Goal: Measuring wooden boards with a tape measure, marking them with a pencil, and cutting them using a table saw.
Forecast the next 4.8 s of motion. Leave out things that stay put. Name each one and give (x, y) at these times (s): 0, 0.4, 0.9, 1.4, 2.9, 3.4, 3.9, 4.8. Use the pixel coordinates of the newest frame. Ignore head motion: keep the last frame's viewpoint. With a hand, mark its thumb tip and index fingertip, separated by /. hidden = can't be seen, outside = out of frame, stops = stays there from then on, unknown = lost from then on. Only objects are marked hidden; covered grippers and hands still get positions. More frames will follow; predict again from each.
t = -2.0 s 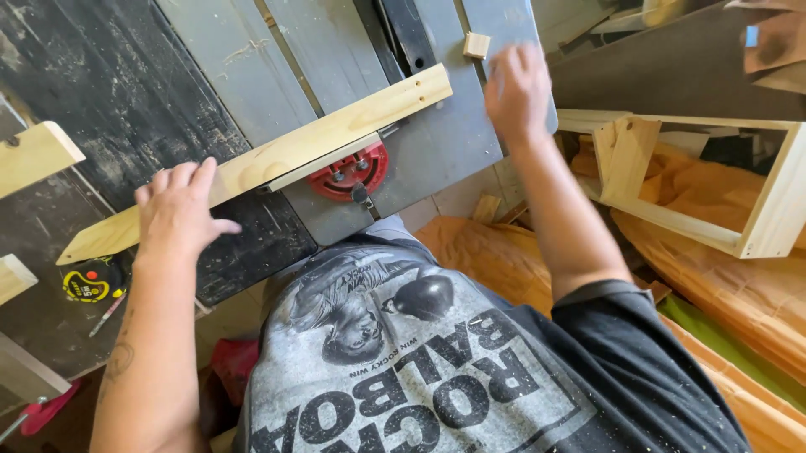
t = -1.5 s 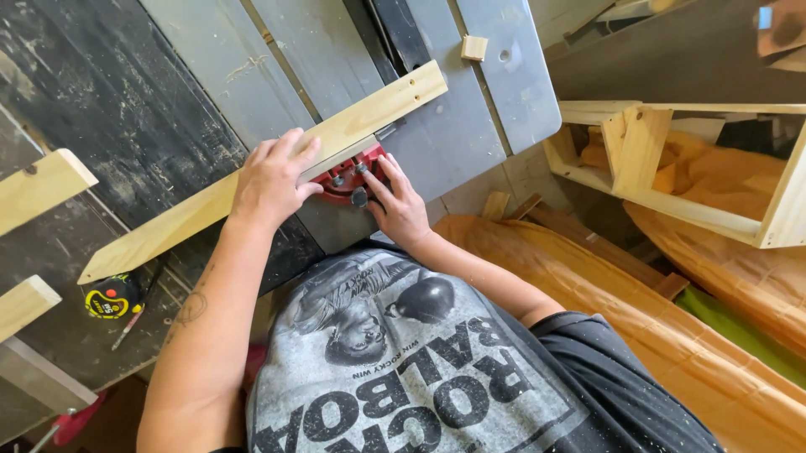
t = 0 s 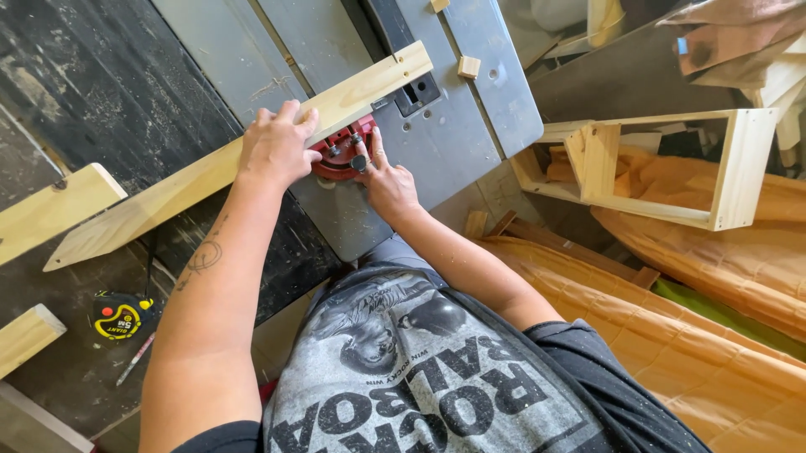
pointed wooden board: (239, 156) (235, 147) (232, 141) (226, 154) (255, 128) (235, 143) (250, 141) (242, 240)
red miter gauge: (343, 148) (338, 140) (334, 134) (344, 141) (361, 165) (361, 165) (361, 165) (363, 186)
wooden offcut block with holes: hidden hidden hidden (414, 42) outside hidden hidden hidden
left hand: (316, 153)/(316, 118) (312, 147)/(310, 109) (306, 139)/(305, 103) (315, 152)/(310, 108) (331, 188)/(330, 141) (335, 193)/(332, 149) (328, 203)/(314, 140) (288, 207)/(278, 179)
right hand: (355, 178)/(354, 139) (350, 170)/(350, 131) (346, 165)/(346, 123) (364, 183)/(362, 171) outside unknown

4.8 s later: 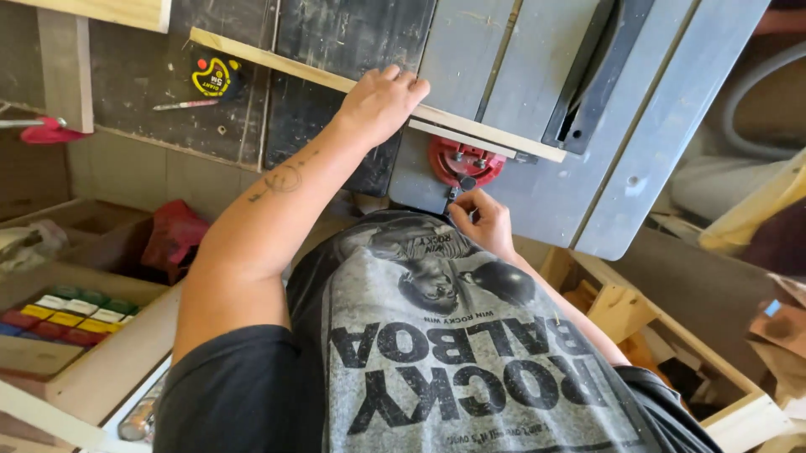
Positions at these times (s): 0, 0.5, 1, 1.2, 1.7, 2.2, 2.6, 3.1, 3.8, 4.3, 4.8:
pointed wooden board: (375, 98) (314, 38) (264, 163) (283, 167) (249, 155) stops
red miter gauge: (465, 161) (454, 159) (437, 156) stops
black and yellow tape measure: (217, 76) (217, 76) (217, 76) (217, 76) (217, 76) (195, 68) (241, 180) (221, 186) (285, 181) (331, 176) (326, 170)
pink pencil: (185, 104) (185, 104) (185, 104) (185, 104) (204, 101) (189, 92) (176, 144) (184, 156) (79, 100) (101, 94) (102, 109)
left hand: (397, 119)/(414, 91) (336, 50)/(294, 28) (326, 177)/(315, 171) (298, 181)/(305, 191) (199, 94)/(197, 100) (169, 84)/(178, 91) (205, 172)/(207, 163) (202, 180)/(200, 179) (124, 130)/(109, 129) (144, 123)/(122, 119) (149, 134)/(126, 109)
right hand: (454, 205)/(457, 210) (419, 205)/(440, 181) (370, 217)/(364, 180) (367, 205)/(359, 172) (234, 120)/(219, 77) (198, 92)/(194, 56) (221, 207)/(239, 161) (196, 205)/(206, 169) (284, 191)/(302, 175) (343, 175)/(348, 177) (336, 171)/(341, 177)

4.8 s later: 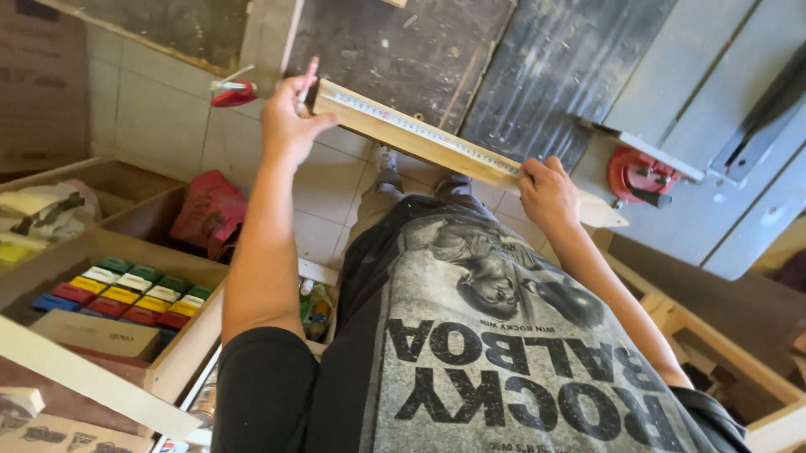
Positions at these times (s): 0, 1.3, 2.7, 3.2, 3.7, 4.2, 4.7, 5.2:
black and yellow tape measure: (534, 176) (522, 184) (507, 190) (506, 191) (532, 229) (540, 235) (501, 222) (495, 221)
pink pencil: (307, 83) (314, 110) (418, 135) (419, 135) (390, 124) (347, 99) (440, 149) (444, 153)
left hand: (336, 115)/(315, 84) (354, 100)/(365, 120) (445, 143)/(442, 141) (447, 138)/(443, 139) (424, 125)/(421, 130) (380, 103)/(378, 109) (460, 158)/(463, 157) (465, 160)/(462, 159)
right hand: (527, 175)/(522, 181) (511, 177)/(513, 180) (499, 180)/(504, 186) (498, 180)/(503, 185) (532, 196)/(534, 204) (540, 195)/(543, 207) (508, 184)/(507, 195) (506, 183)/(505, 192)

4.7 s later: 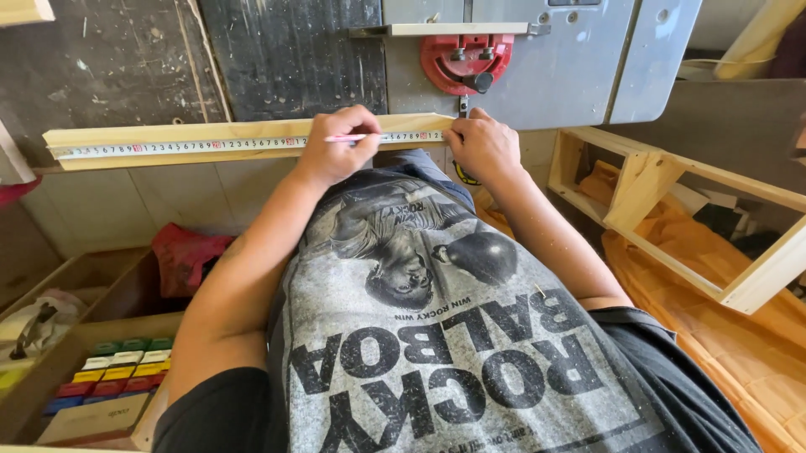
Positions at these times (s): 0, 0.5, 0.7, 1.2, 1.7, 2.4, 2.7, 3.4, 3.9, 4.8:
pointed wooden board: (271, 138) (271, 138) (271, 138) (271, 138) (271, 138) (271, 138) (271, 138) (271, 138) (384, 94) outside
red miter gauge: (466, 60) (466, 60) (466, 60) (466, 60) (466, 60) (466, 60) (466, 60) (466, 60) (466, 60) (628, 35)
black and yellow tape measure: (465, 170) (458, 172) (459, 173) (460, 172) (459, 172) (428, 157) (417, 130) outside stops
pink pencil: (353, 137) (363, 135) (364, 135) (365, 135) (366, 132) (184, 129) (73, 143) (142, 50) stops
left hand: (377, 137)/(379, 135) (388, 133)/(385, 133) (390, 133)/(386, 133) (391, 133)/(387, 133) (390, 130)/(387, 131) (222, 116)/(226, 115) (102, 121)/(91, 111) (204, 109)/(179, 98) (357, 194)/(357, 176) outside
right hand: (448, 133)/(455, 143) (446, 134)/(451, 141) (446, 133)/(451, 142) (445, 134)/(450, 142) (444, 133)/(449, 142) (389, 129)/(398, 132) (376, 99)/(382, 104) (343, 15)/outside (413, 144)/(429, 74) (584, 80)/(619, 49)

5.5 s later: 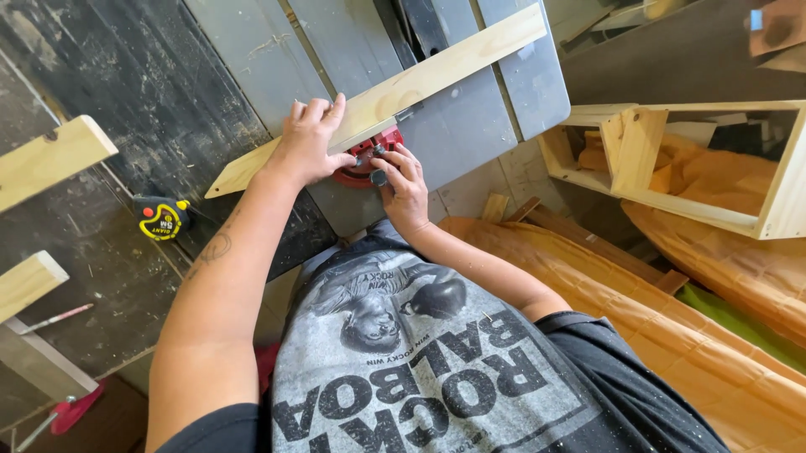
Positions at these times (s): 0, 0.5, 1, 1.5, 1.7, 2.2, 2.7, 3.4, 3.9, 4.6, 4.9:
pointed wooden board: (384, 99) (399, 80) (401, 69) (399, 66) (396, 62) (383, 59) (382, 54) (379, 46) (377, 41) (296, 54) (301, 70)
red miter gauge: (369, 157) (362, 146) (355, 144) (351, 144) (351, 137) (350, 129) (348, 127) (342, 121) (341, 120) (331, 101) (344, 114)
left hand: (353, 164)/(343, 99) (346, 158)/(348, 95) (343, 143)/(346, 86) (344, 137)/(344, 84) (345, 130)/(340, 80) (345, 117)/(338, 74) (343, 110)/(335, 68) (339, 103)/(333, 60) (338, 96)/(332, 55) (329, 81)/(322, 37) (337, 87)/(331, 43)
right hand: (376, 173)/(372, 159) (379, 162)/(369, 150) (370, 153)/(365, 140) (369, 150)/(363, 138) (367, 147)/(360, 135) (365, 143)/(356, 132) (364, 142)/(353, 129) (359, 134)/(348, 124) (357, 130)/(347, 120) (349, 122)/(343, 101) (482, 45)/(481, 18)

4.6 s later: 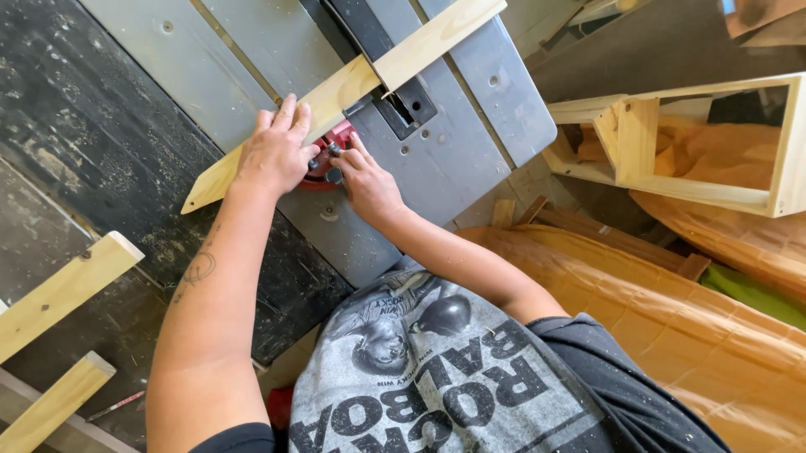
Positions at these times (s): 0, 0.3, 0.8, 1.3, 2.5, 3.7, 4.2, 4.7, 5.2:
pointed wooden board: (285, 132) (292, 148) (309, 176) (308, 174) (295, 225) (315, 191) (366, 181) (392, 165) (378, 126)
red miter gauge: (325, 157) (339, 169) (351, 195) (351, 199) (351, 199) (379, 215) (378, 222) stops
short rectangular wooden board: (440, 39) (440, 39) (437, 39) (434, 37) (344, 230) (158, 370) stops
left hand: (319, 151)/(306, 112) (327, 158)/(315, 118) (340, 183)/(330, 149) (342, 183)/(330, 150) (403, 261)/(366, 219) (279, 252)/(258, 211) (316, 231)/(323, 197) (336, 211)/(349, 184) (369, 243)/(366, 239)
right hand: (344, 181)/(335, 164) (457, 91)/(451, 68) (444, 56)/(422, 19) (441, 56)/(418, 19) (397, 278)/(369, 221) (391, 251)/(375, 243) (391, 245)/(386, 228) (441, 179)/(430, 172) (460, 170)/(472, 136)

